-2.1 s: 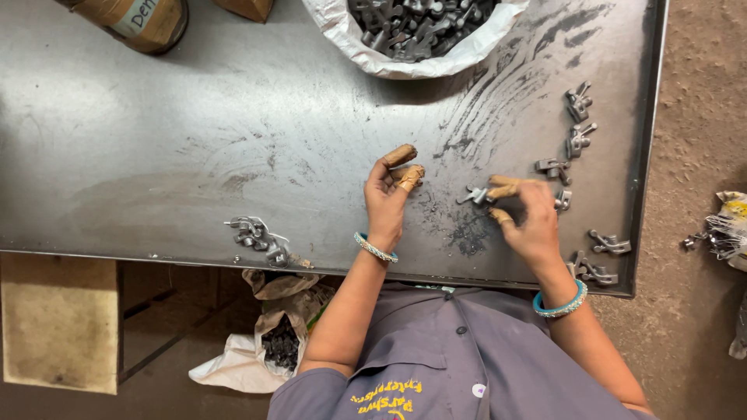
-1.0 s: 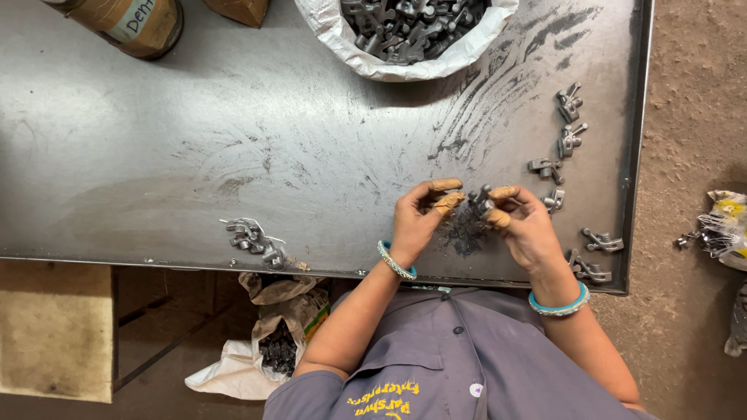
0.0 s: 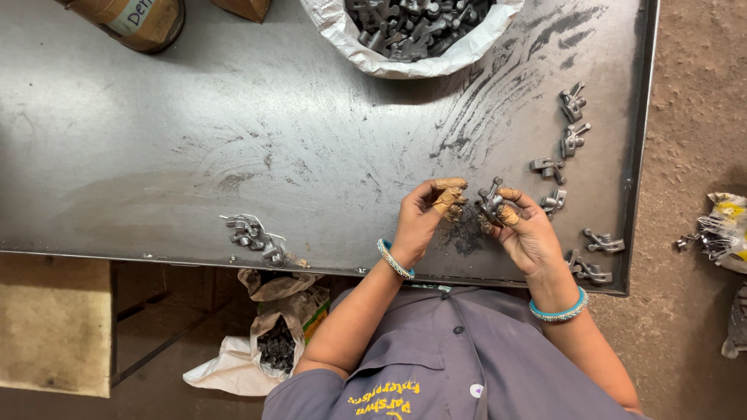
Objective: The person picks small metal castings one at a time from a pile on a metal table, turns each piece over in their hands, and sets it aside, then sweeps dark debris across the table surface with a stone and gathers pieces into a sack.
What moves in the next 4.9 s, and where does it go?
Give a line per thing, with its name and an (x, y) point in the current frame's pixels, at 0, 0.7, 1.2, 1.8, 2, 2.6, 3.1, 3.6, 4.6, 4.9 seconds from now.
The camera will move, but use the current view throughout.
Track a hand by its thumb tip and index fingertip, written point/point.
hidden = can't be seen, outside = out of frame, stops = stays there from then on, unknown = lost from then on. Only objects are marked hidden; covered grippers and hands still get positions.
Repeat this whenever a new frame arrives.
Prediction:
small metal casting: (547, 169) (547, 169) (544, 168) (496, 201) (492, 204) (481, 216) hidden hidden hidden hidden
small metal casting: (553, 202) (553, 202) (553, 202) (553, 202) (553, 202) (553, 202) (535, 204) (509, 206) (504, 206) (457, 135)
left hand: (453, 196)/(459, 182) (474, 207)/(473, 177) (432, 137)/(412, 98) (450, 179)/(475, 188) (445, 180)/(470, 193) (466, 206)/(453, 193) (422, 150)/(419, 125) (451, 187)/(458, 171) (476, 197)/(478, 192) (431, 131)/(429, 120)
right hand: (504, 207)/(502, 194) (503, 210)/(491, 200) (545, 180)/(544, 148) (508, 215)/(520, 186) (506, 211)/(512, 193) (504, 232)/(504, 219) (527, 219)/(540, 188) (510, 219)/(537, 206) (527, 210)/(514, 201) (513, 189)/(521, 173)

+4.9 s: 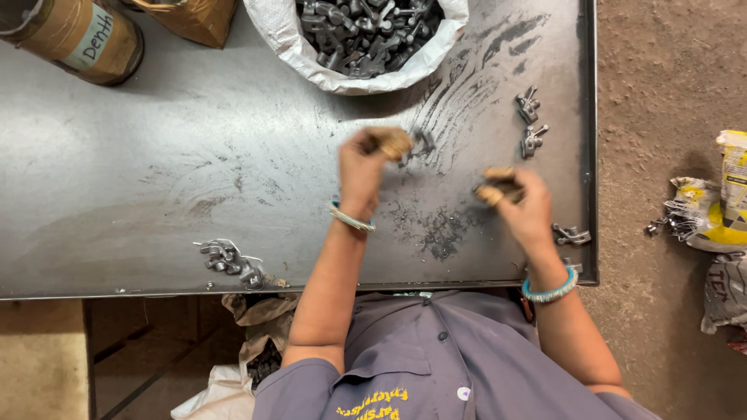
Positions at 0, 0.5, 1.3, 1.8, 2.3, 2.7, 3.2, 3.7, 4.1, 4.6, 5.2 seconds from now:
small metal casting: (532, 141) (506, 130) (446, 221) (447, 215) (449, 222) hidden hidden hidden hidden hidden hidden
small metal casting: (528, 106) (510, 116) (513, 177) (513, 177) (513, 177) (513, 178) (474, 201) (466, 201) (463, 213) (370, 133) hidden
left hand: (399, 142)/(397, 131) (389, 175)/(386, 159) (427, 202)/(431, 198) (429, 201)/(431, 196) (441, 205)/(422, 203) (367, 138)/(358, 123) (416, 193)/(408, 178) (420, 196)/(422, 182) (436, 201)/(442, 189) (376, 125)/(378, 115) (391, 185)/(389, 169)
right hand: (484, 191)/(490, 175) (497, 138)/(521, 110) (458, 232)/(478, 188) (467, 215)/(467, 199) (463, 226)/(468, 206) (513, 190)/(516, 158) (484, 207)/(488, 188) (478, 205)/(475, 196) (488, 214)/(476, 208) (446, 244)/(441, 221) (568, 248)/(580, 230)

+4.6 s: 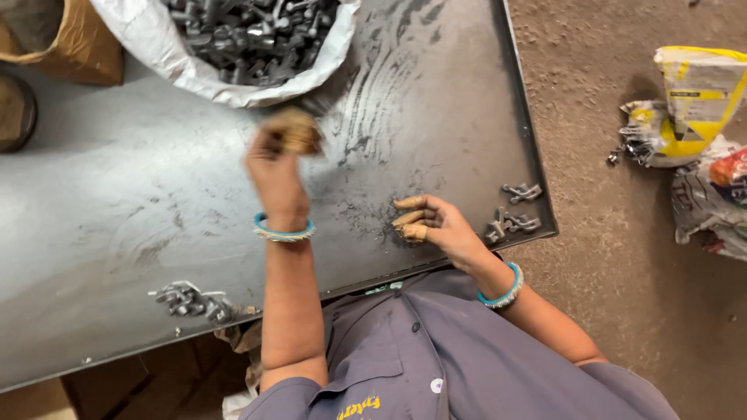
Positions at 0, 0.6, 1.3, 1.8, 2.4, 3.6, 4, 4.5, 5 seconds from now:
small metal casting: (522, 191) (520, 188) (441, 211) (444, 207) (434, 208) (469, 217) (383, 199) (378, 196) (377, 203)
small metal casting: (521, 223) (521, 223) (521, 223) (521, 223) (521, 223) hidden (527, 227) (466, 184) (464, 199)
left hand: (305, 128)/(305, 117) (340, 183)/(335, 168) (408, 186)/(429, 185) (417, 199)/(419, 194) (413, 202)/(416, 191) (441, 211)/(450, 200) (371, 188)/(386, 183) (364, 181)/(384, 172) (362, 184)/(380, 175)
right hand: (409, 229)/(400, 207) (528, 202)/(534, 183) (458, 218)/(474, 199) (465, 207)/(458, 195) (452, 223)/(455, 202) (474, 227)/(493, 201) (528, 242)/(536, 214) (476, 186)/(483, 164) (455, 206)/(471, 175)

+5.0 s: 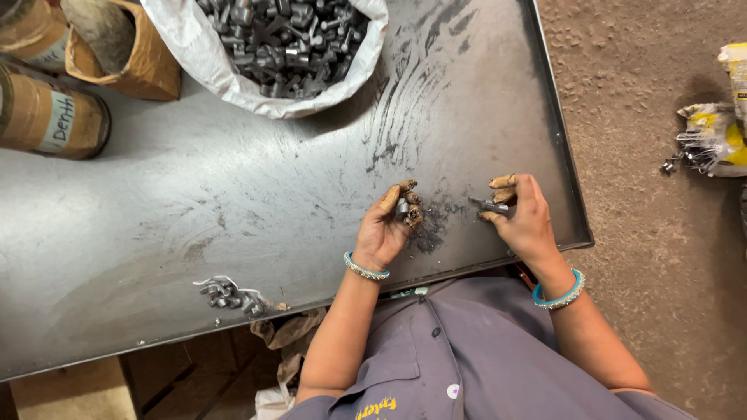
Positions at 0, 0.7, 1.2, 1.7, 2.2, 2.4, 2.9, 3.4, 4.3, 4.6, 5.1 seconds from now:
small metal casting: (404, 209) (432, 231) (401, 231) (399, 236) (404, 236) (403, 236) (405, 235) (365, 235) (392, 245) (402, 249) (411, 242)
small metal casting: (493, 207) (473, 216) (431, 208) (431, 199) (432, 201) (431, 203) (427, 221) (409, 235) (434, 209) (436, 211) (428, 224)
left hand: (391, 190)/(409, 182) (453, 214)/(457, 206) (409, 200)/(413, 201) (405, 198)/(417, 204) (409, 198)/(426, 208) (407, 198)/(421, 209) (411, 184)/(421, 189) (361, 195)/(373, 202) (401, 208)/(410, 211) (414, 211)/(425, 217) (394, 196)/(435, 213)
right hand: (484, 213)/(500, 182) (475, 225)/(487, 184) (453, 219)/(458, 186) (449, 200)/(443, 186) (457, 191)/(446, 190) (466, 187)/(449, 195) (451, 215)/(443, 192) (418, 249)/(410, 225) (447, 217)/(448, 174) (451, 215)/(450, 173) (436, 235)/(427, 198)

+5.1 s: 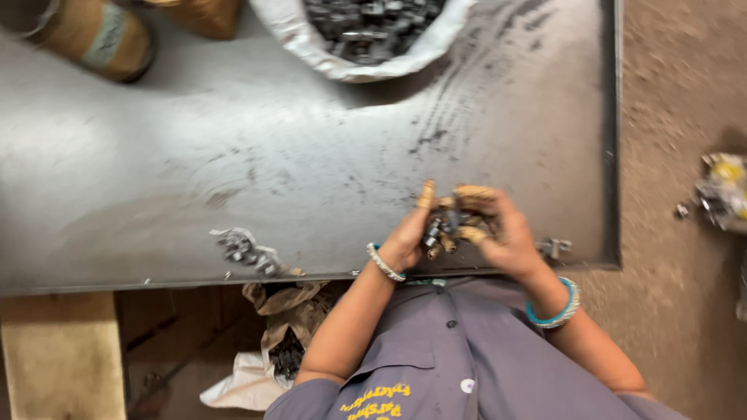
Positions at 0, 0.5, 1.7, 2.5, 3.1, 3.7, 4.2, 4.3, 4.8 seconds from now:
small metal casting: (433, 233) (390, 220) (431, 213) (178, 18) hidden hidden hidden hidden hidden
small metal casting: (458, 218) (389, 210) (427, 208) (173, 13) hidden hidden hidden hidden hidden
small metal casting: (554, 247) (552, 250) (433, 207) (165, 20) hidden hidden hidden hidden hidden
grey-brown stone: hidden hidden hidden outside outside outside (389, 65) (408, 109) (432, 123)
left hand: (426, 184)/(463, 209) (376, 177)/(401, 201) (428, 176)/(451, 182) outside outside outside (256, 49)/(227, 27) (235, 130)/(212, 102) (285, 255)/(252, 211)
right hand: (463, 230)/(462, 192) (561, 260)/(566, 229) (459, 208)/(460, 187) (216, 6)/outside outside outside (392, 97)/(398, 44) (416, 129)/(420, 70) (417, 164)/(430, 127)

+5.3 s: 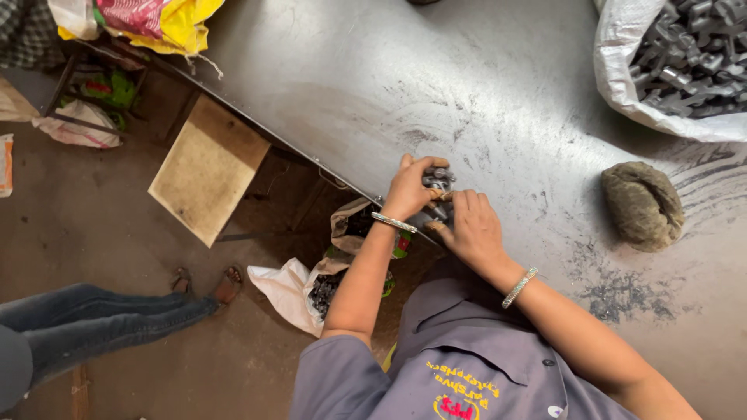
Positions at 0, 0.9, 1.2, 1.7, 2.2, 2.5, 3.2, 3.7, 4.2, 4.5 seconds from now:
bunch of small metal castings: (439, 192) (510, 201) (518, 201) (518, 198) (493, 187) (435, 184) (425, 208) (306, 297) hidden hidden
grey-brown stone: (642, 205) (642, 205) (642, 205) (642, 205) (642, 205) (642, 205) (642, 205) (619, 208) (597, 211) (585, 213)
left hand: (442, 194)/(445, 162) (479, 196)/(475, 173) (500, 196)/(489, 171) (504, 194)/(490, 169) (456, 166)/(486, 167) (404, 155)/(428, 161) (422, 176)/(443, 183) (294, 279)/(299, 280) (289, 292)/(299, 291) (308, 241)/(307, 243)
right hand: (434, 225)/(452, 199) (548, 221)/(547, 209) (553, 223)/(551, 213) (552, 222)/(549, 210) (512, 201)/(517, 184) (482, 177)/(484, 164) (449, 217)/(441, 194) (496, 195)/(497, 182) (504, 214)/(511, 205) (555, 236)/(575, 188)

